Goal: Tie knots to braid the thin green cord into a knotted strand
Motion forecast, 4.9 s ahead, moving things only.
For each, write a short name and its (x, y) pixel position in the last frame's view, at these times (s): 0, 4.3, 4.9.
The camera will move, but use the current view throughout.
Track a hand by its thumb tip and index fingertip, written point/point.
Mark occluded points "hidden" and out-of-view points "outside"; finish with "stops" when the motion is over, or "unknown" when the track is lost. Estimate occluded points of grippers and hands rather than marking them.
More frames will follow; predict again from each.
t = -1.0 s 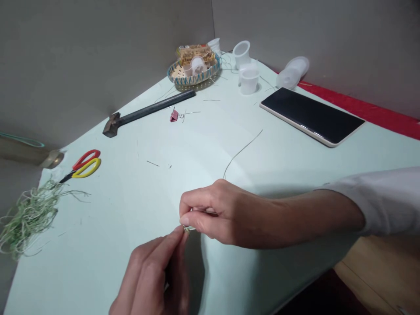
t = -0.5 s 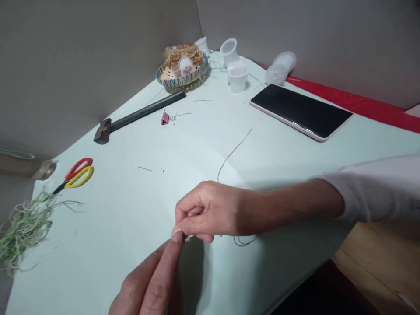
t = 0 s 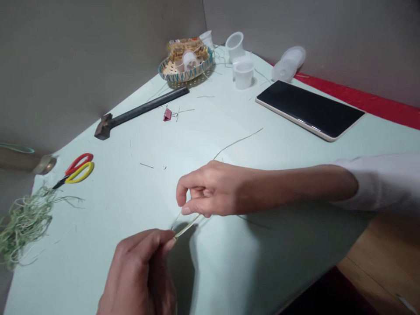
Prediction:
right hand: (186, 213)/(188, 212) (187, 217)/(187, 224) (193, 211)/(204, 217)

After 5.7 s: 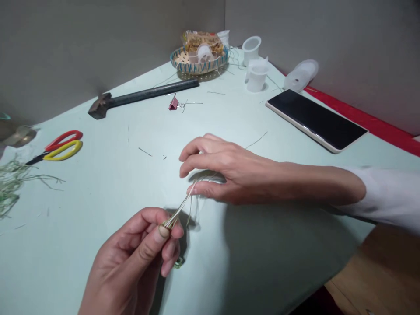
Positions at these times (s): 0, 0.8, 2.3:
thin green braided cord: (169, 224) (165, 218) (150, 218)
left hand: (168, 219)/(173, 225) (168, 219)/(174, 228) (157, 218)/(154, 222)
right hand: (190, 192)/(184, 186) (190, 228)/(203, 225) (169, 244)/(158, 253)

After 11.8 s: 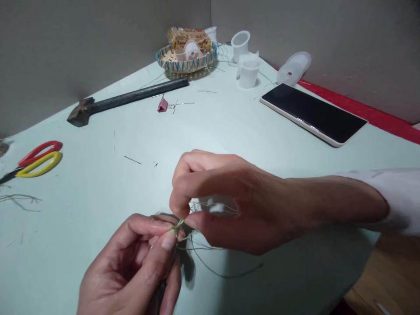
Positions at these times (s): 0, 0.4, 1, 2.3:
thin green braided cord: (177, 228) (157, 219) hidden (147, 283)

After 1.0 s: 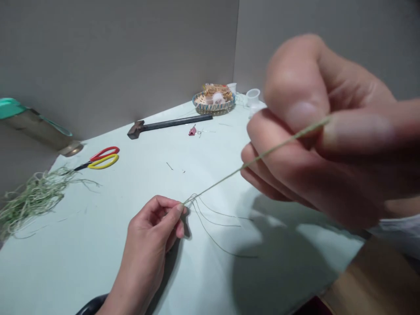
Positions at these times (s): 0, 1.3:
thin green braided cord: (185, 204) (186, 231)
left hand: (183, 200)/(181, 211) (191, 227)/(184, 235)

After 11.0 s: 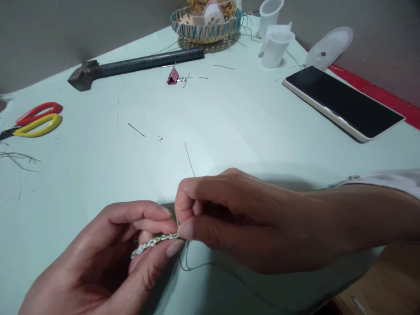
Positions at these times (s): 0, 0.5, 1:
right hand: (201, 224)/(195, 239) (196, 223)/(178, 231) (192, 233)/(195, 240)

